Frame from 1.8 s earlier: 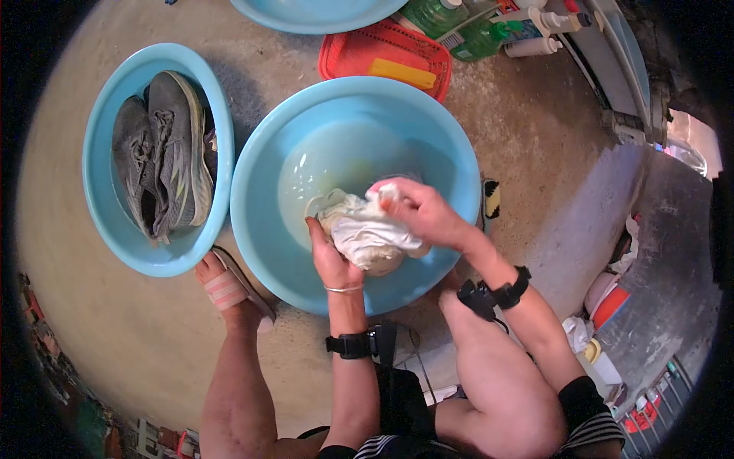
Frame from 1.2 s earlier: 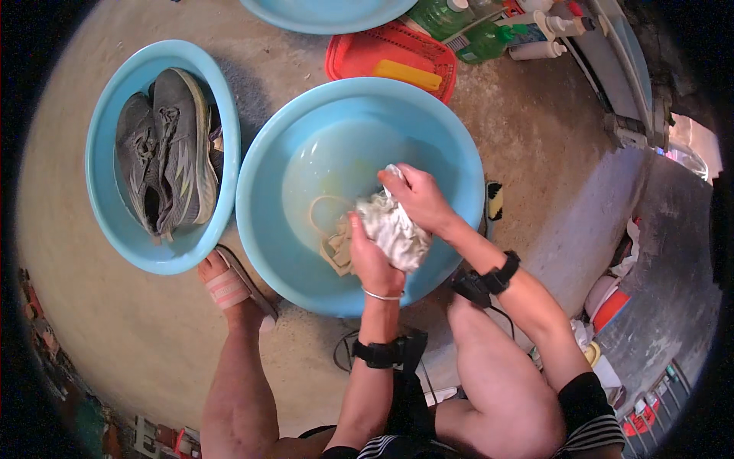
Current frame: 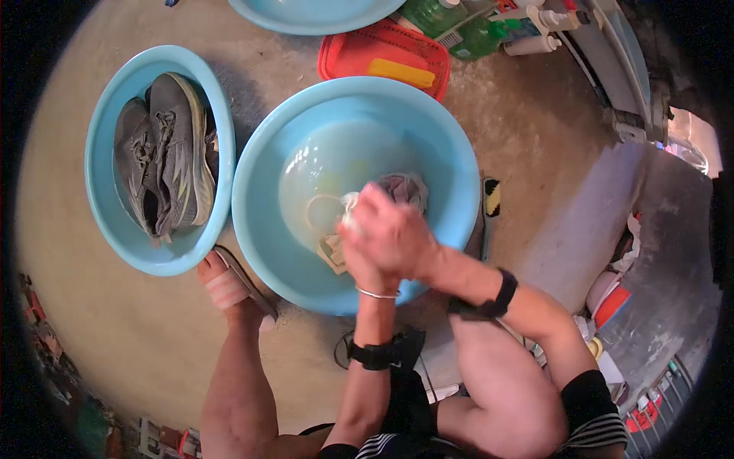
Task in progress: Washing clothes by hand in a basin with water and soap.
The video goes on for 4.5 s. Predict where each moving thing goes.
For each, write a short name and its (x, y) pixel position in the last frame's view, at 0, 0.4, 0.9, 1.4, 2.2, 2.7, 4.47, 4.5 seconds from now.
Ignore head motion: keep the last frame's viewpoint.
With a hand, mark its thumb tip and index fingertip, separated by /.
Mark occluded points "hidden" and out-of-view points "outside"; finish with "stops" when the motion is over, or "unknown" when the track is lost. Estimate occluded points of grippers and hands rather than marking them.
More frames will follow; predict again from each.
plain off-white garment: (351, 211) (345, 243) (350, 220) (344, 218) (408, 252) (399, 256) (385, 244) (370, 233)
left hand: (340, 236)/(353, 222) (354, 217)/(377, 200) (346, 223)/(360, 210) (345, 215)/(365, 203) (377, 223)/(392, 212) (362, 224)/(381, 210) (357, 213)/(376, 203) (355, 214)/(373, 205)
right hand: (344, 235)/(353, 230) (348, 255)/(356, 232) (335, 266)/(351, 252) (348, 254)/(356, 243) (361, 211)/(376, 208) (339, 211)/(351, 206) (377, 226)/(390, 223) (366, 237)/(380, 233)

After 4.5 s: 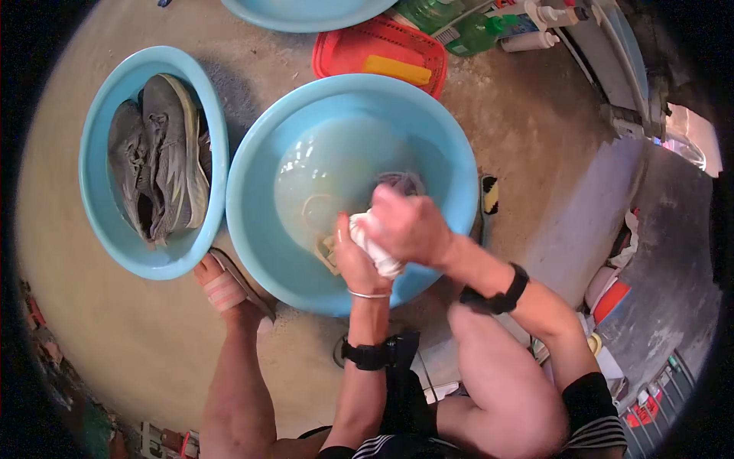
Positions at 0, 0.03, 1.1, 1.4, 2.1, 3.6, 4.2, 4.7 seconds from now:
plain off-white garment: (374, 244) (357, 235) (363, 245) (394, 264) (370, 245) (347, 262) stops
cream garment with green print: (328, 251) (328, 251) (328, 251) (328, 251) (328, 251) (294, 194) (295, 196) (316, 220)
left hand: (344, 214)/(362, 203) (341, 216)/(360, 205) (327, 219)/(348, 206) (356, 230)/(369, 216) (330, 219)/(348, 205) (287, 217)/(291, 200) (288, 225)/(299, 209) (301, 216)/(306, 199)
right hand: (363, 228)/(377, 224) (352, 240)/(367, 235) (361, 234)/(371, 228) (316, 222)/(329, 215) (354, 216)/(361, 212) (328, 220)/(320, 202) (330, 223)/(314, 207) (308, 242)/(320, 199)

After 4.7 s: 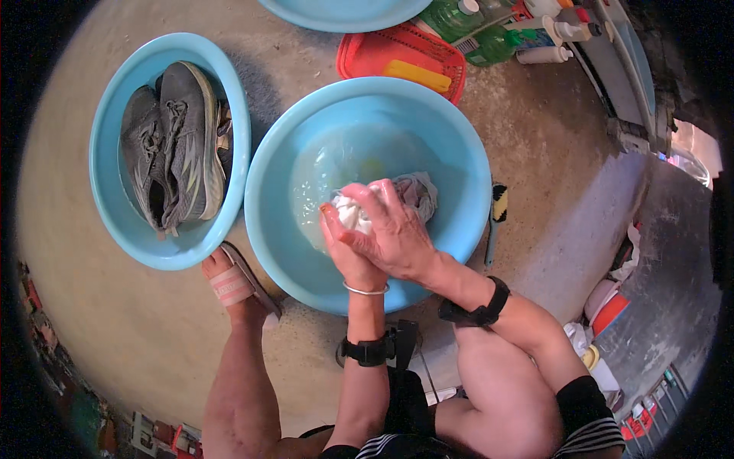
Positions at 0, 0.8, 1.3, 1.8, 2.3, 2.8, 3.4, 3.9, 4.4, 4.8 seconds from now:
cream garment with green print: (352, 213) (336, 168) (343, 167) (369, 193) (366, 212) (328, 206) (344, 228) (369, 241) stops
white garment with red checks: (416, 195) (416, 195) (416, 195) (416, 195) (416, 195) (410, 201) (372, 153) (354, 165) (380, 165) (348, 168)
left hand: (332, 210)/(337, 194) (323, 219)/(310, 212) (336, 228)/(324, 220) (359, 198)/(351, 181) (363, 203)/(374, 202) (343, 224)/(328, 225) (375, 242)/(364, 260) (350, 165)/(325, 146) (325, 193)/(315, 201) (333, 168)/(319, 161)
right hand: (341, 234)/(353, 194) (377, 167)/(377, 136) (379, 177)/(371, 151) (372, 187)/(384, 159) (373, 194)/(380, 199) (414, 210)/(414, 182) (430, 186)/(421, 167) (381, 213)/(363, 195) (429, 169)/(429, 155) (363, 189)/(356, 165)

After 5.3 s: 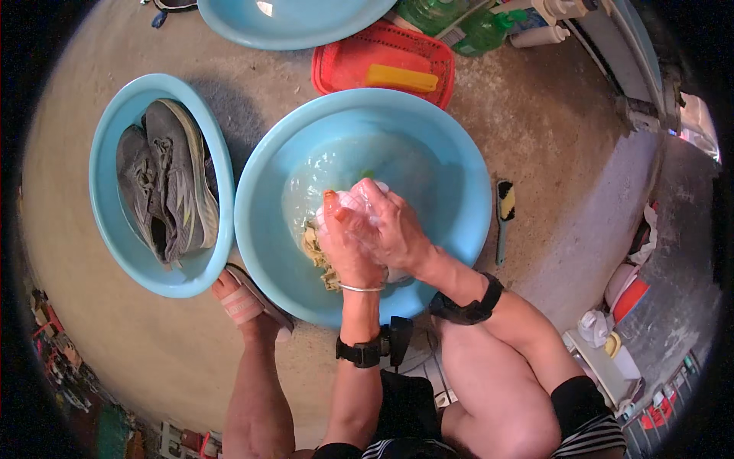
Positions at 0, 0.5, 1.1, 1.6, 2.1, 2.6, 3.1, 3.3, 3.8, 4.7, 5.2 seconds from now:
white garment with red checks: (358, 207) (357, 185) (337, 206) (343, 212) (355, 210) (368, 199) (350, 180) (352, 183) (346, 182) stops
left hand: (325, 202)/(350, 194) (316, 198)/(330, 201) (291, 229)/(265, 213) (315, 233)/(288, 228) (333, 234)/(309, 222) (349, 214)/(361, 214) (301, 242)/(289, 244) (321, 233)/(322, 236) (323, 222)/(314, 226) (354, 219)/(358, 215) (339, 202)/(335, 196)
right hand: (342, 214)/(354, 194) (383, 177)/(383, 163) (436, 189)/(435, 179) (386, 188)/(390, 177) (401, 172)/(392, 171) (417, 187)/(408, 185) (415, 213)/(418, 198) (413, 217)/(411, 202) (394, 224)/(392, 214) (406, 183)/(405, 165) (409, 185)/(408, 171)

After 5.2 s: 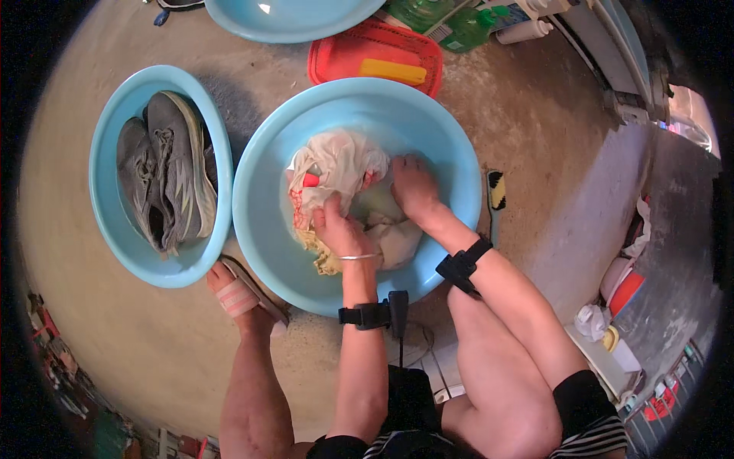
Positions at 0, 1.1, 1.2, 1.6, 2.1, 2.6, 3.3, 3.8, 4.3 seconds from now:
white garment with red checks: (335, 170) (327, 186) (326, 188) (328, 194) (359, 226) (373, 218) (373, 219) (349, 212) (367, 218)
left hand: (331, 192)/(328, 187) (318, 199)/(323, 194) (318, 201)/(323, 194) (318, 215)/(342, 191) (325, 237)/(352, 205) (338, 230)/(360, 202) (341, 234)/(365, 206) (335, 232)/(355, 202) (324, 238)/(351, 209)
right hand: (400, 177)/(398, 163) (350, 175)/(347, 163) (350, 175)/(346, 164) (343, 206)/(343, 200) (354, 191)/(359, 190) (370, 193)/(373, 194) (367, 184)/(368, 178) (348, 229)/(354, 221) (380, 165)/(349, 183)

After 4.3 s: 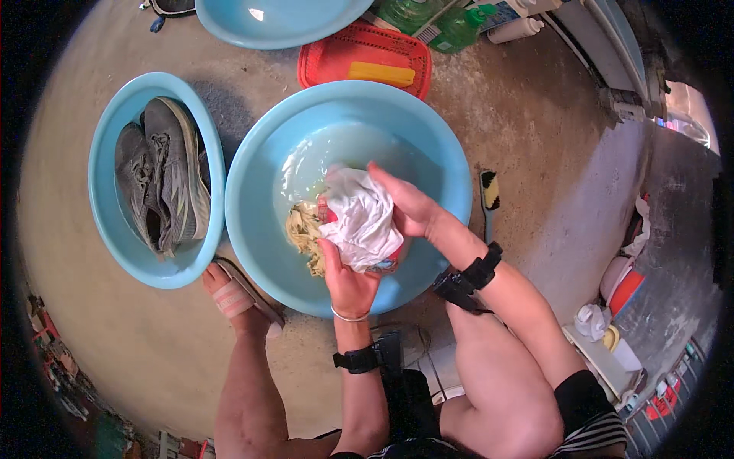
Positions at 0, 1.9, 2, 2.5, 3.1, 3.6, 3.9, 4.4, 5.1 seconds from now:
white garment with red checks: (361, 218) (350, 215) (359, 217) (379, 208) (343, 205) (333, 196) (352, 206) (366, 195) (362, 214)
left hand: (318, 238)/(345, 209) (336, 234)/(359, 202) (339, 234)/(362, 202) (335, 222)/(357, 200) (333, 223)/(350, 195) (322, 214)/(338, 185) (347, 221)/(360, 192) (326, 222)/(337, 197) (346, 231)/(361, 206)
right hand: (373, 166)/(343, 184) (345, 193)/(357, 190) (353, 181)/(362, 183) (390, 171)/(380, 170) (351, 215)/(345, 194) (344, 232)/(328, 202) (350, 195)/(341, 171) (379, 152)/(366, 159) (357, 184)/(354, 186)

